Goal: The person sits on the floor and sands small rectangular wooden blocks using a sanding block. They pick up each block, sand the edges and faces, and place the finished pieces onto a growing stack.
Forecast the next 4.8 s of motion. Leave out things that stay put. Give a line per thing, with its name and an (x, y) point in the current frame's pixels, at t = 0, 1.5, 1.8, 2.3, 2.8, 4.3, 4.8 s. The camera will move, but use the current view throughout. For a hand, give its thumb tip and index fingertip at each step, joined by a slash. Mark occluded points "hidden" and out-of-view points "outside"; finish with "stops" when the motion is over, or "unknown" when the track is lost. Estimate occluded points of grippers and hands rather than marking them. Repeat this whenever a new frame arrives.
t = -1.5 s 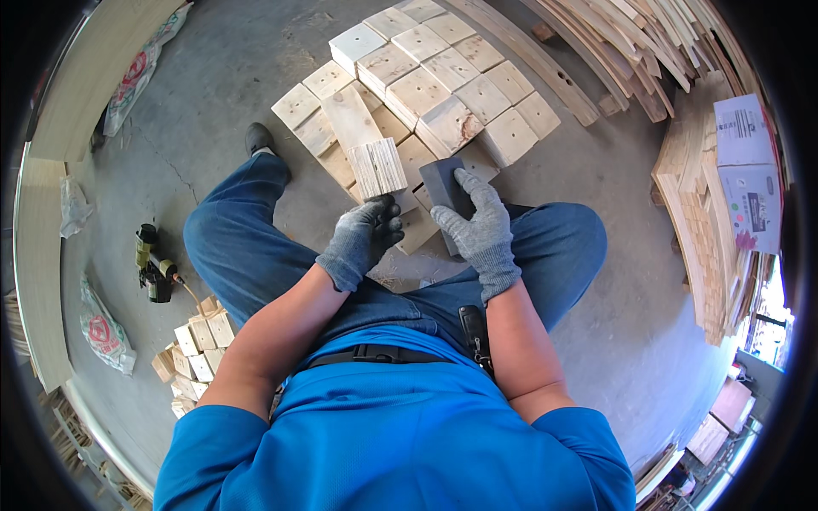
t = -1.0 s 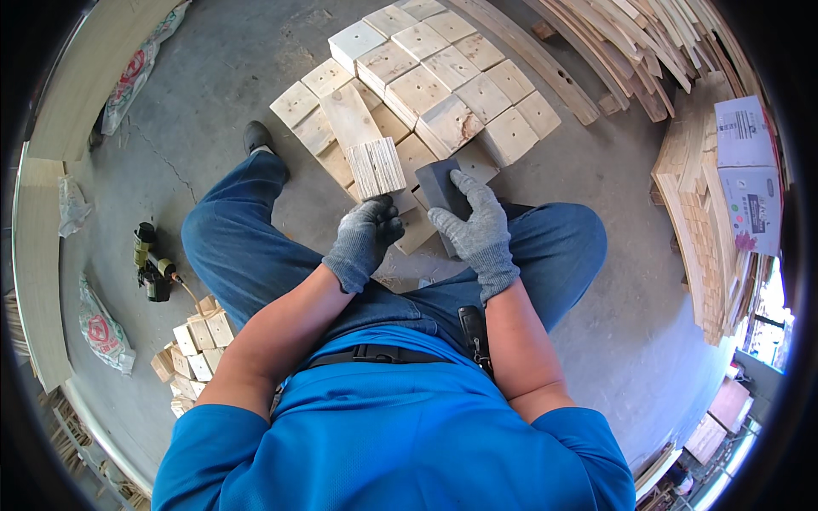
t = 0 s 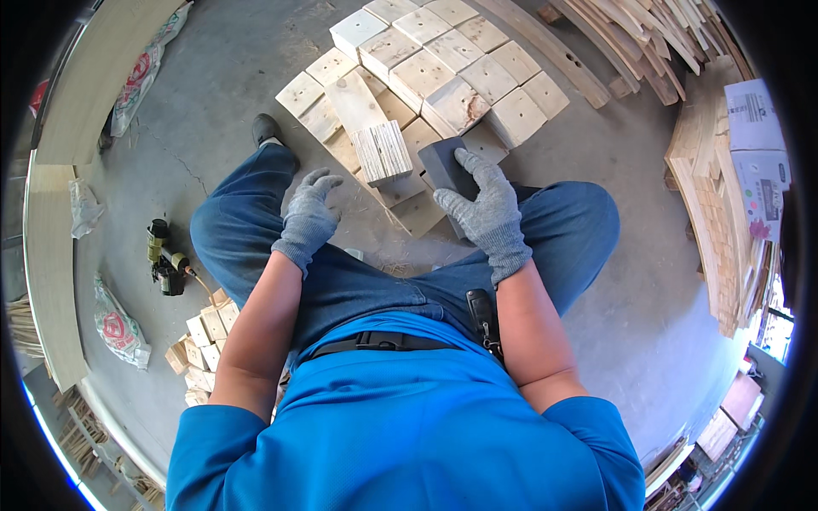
dark gray sanding block: (447, 169) (453, 165) (452, 168) (424, 181) (406, 105) (407, 102) (397, 145)
layered plywood block: (382, 153) (391, 140) (392, 152) (398, 152) (404, 154) (407, 154) (400, 161)
left hand: (341, 204)/(338, 190) (399, 201)/(409, 149) (393, 211)/(382, 147) (404, 191)/(367, 130) (411, 188)/(381, 132) stops
right hand: (438, 196)/(461, 155) (444, 193)/(466, 153) (443, 193)/(466, 155) (424, 217)/(424, 169) (401, 129)/(405, 90) (404, 127)/(409, 88) (402, 174)/(393, 132)

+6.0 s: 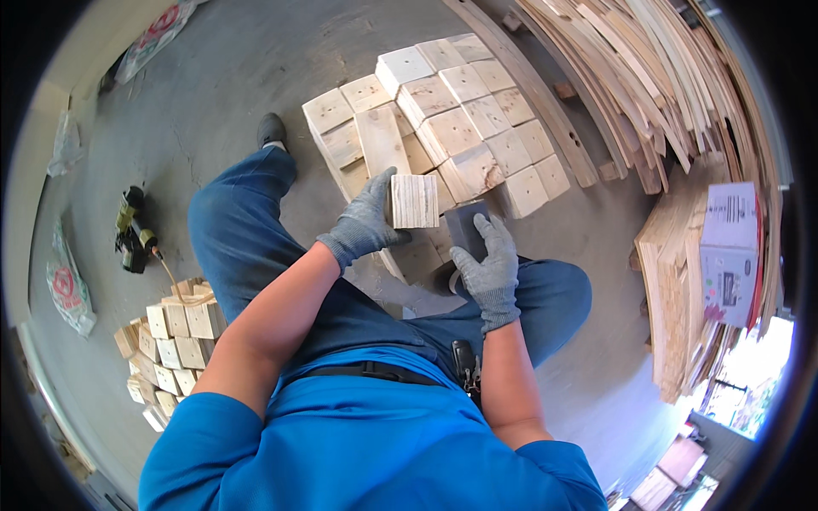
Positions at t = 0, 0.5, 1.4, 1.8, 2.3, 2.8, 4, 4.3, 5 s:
dark gray sanding block: (469, 230) (470, 224) (465, 224) (463, 230) (443, 212) (451, 229) (439, 174) (427, 226) (423, 186)
left hand: (410, 240)/(389, 170) (405, 229)/(407, 162) (394, 264)/(418, 223) (396, 244)/(375, 174) (409, 236)/(392, 178) stops
right hand: (458, 253)/(480, 219) (456, 248)/(484, 216) (453, 246)/(478, 214) (449, 253)/(473, 218) (432, 240)/(452, 200) (440, 239)/(464, 212) (430, 197)/(446, 160) (417, 257)/(428, 214) (415, 212)/(427, 171)

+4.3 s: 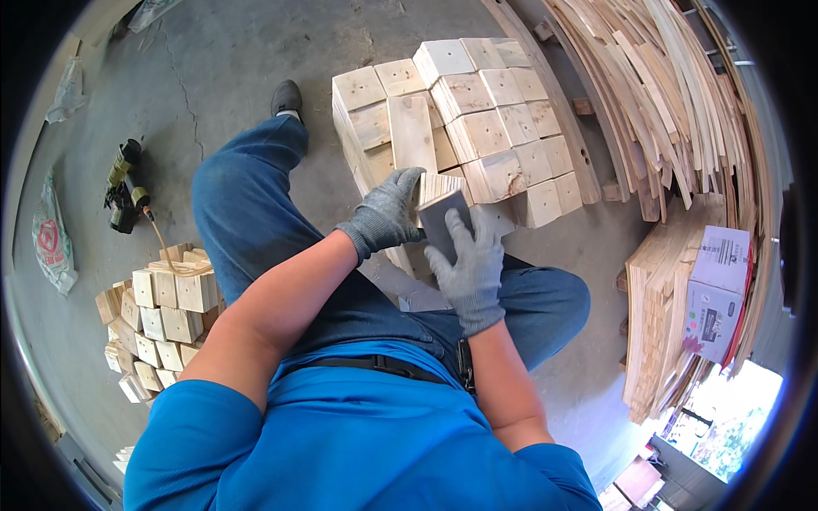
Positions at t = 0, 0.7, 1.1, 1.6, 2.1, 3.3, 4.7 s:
dark gray sanding block: (447, 224) (448, 183) (446, 208) (456, 180) (473, 239) (480, 238) (461, 237)
right hand: (432, 252)/(451, 212) (437, 207)/(455, 168) (437, 235)/(451, 195) (444, 205)/(463, 166) (455, 265)/(486, 233) (464, 252)/(493, 228) (447, 263)/(473, 229)

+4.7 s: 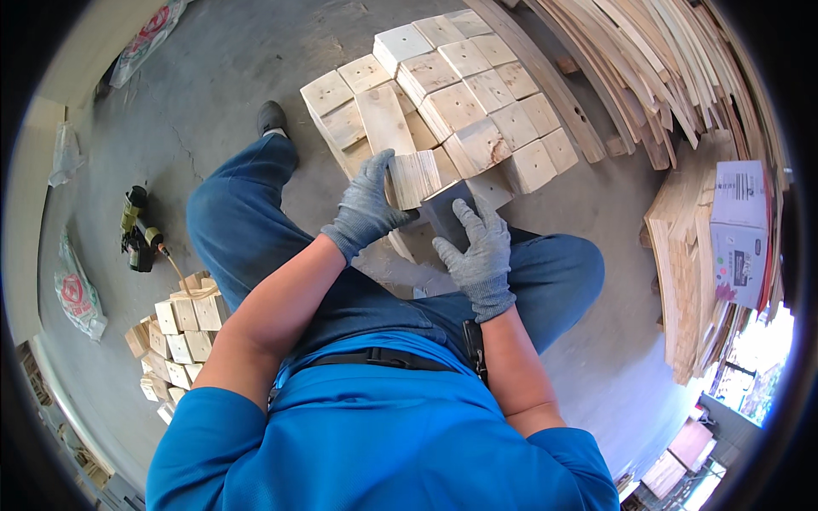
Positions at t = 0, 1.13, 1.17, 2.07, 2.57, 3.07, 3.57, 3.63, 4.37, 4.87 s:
dark gray sanding block: (451, 215) (454, 181) (452, 176) (454, 173) (456, 203) (456, 211) (455, 191) stops
right hand: (442, 244)/(461, 204) (442, 206)/(460, 168) (441, 200)/(459, 163) (445, 197)/(462, 160) (444, 228)/(461, 191) (444, 238)/(462, 202) (444, 215)/(464, 177) stops

